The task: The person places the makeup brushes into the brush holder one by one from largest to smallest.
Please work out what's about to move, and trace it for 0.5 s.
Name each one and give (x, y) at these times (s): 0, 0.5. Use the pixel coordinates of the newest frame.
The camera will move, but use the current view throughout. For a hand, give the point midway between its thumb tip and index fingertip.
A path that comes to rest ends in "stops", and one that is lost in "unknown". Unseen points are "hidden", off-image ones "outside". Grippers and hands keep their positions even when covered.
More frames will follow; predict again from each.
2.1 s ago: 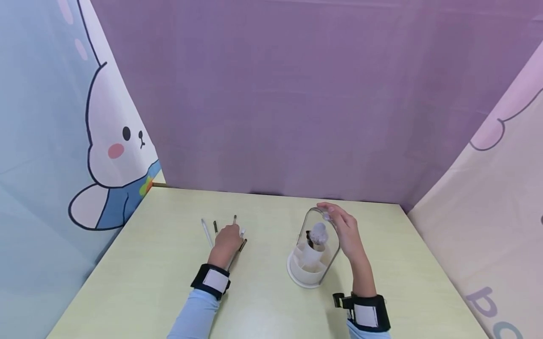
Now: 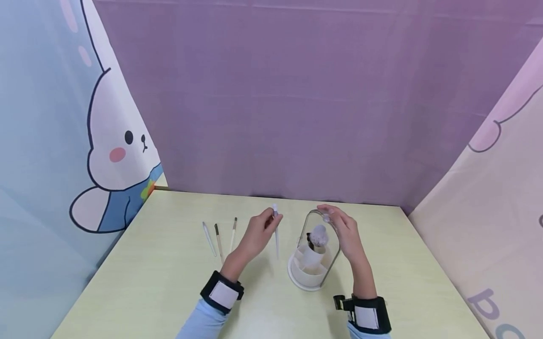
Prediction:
pale lavender makeup brush: (277, 232) (286, 226)

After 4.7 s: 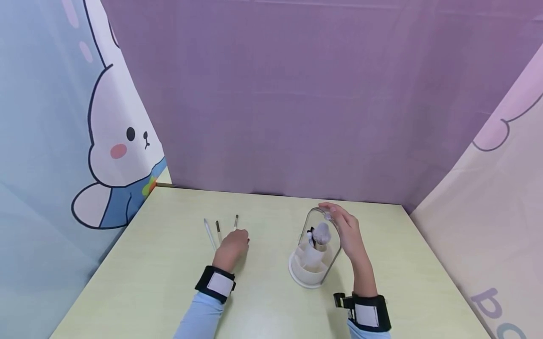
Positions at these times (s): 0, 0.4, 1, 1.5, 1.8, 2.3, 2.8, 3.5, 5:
long cream makeup brush with bronze ferrule: hidden (246, 250) (245, 244) (246, 245) (256, 240) (271, 235) (288, 233) (296, 226) (311, 242)
left hand: (244, 245) (241, 248) (245, 246) (249, 239) (260, 237) (275, 231) (288, 227) (294, 222) (308, 244)

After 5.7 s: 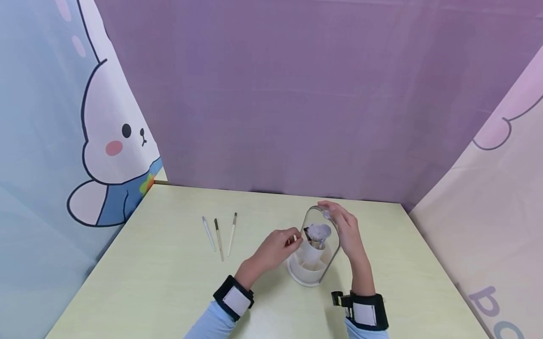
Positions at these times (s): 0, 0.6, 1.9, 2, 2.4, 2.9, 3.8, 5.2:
slim cream makeup brush with small round tip: (232, 234) (232, 234) (235, 227) (236, 227) (234, 233) (241, 227) (272, 211) (295, 218)
left hand: (299, 242) (263, 226) (233, 228) (234, 229) (236, 225) (242, 220) (275, 209) (299, 223)

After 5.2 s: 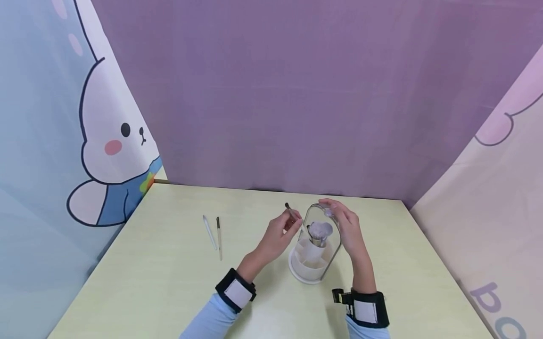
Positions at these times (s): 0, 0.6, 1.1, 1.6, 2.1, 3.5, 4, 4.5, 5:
slim cream makeup brush with small round tip: (297, 220) (308, 232) (310, 234) (310, 236) (310, 235) hidden hidden hidden hidden
left hand: (300, 221) (309, 236) (308, 235) (308, 238) (305, 240) (223, 227) (217, 230) (216, 230) (223, 231)

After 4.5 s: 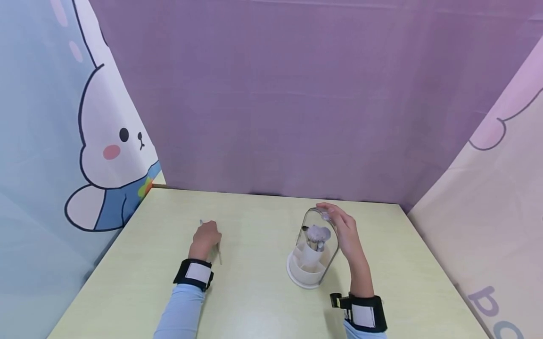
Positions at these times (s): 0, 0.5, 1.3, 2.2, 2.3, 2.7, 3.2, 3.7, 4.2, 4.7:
slim cream makeup brush with short flat tip: (218, 245) (220, 244) (232, 238) (255, 223) (259, 224) (274, 224) (289, 222) (298, 230) (305, 238) (307, 242)
left hand: (214, 234) (221, 235) (232, 231) (256, 219) (260, 219) (275, 220) (292, 222) (300, 230) (304, 243) (307, 246)

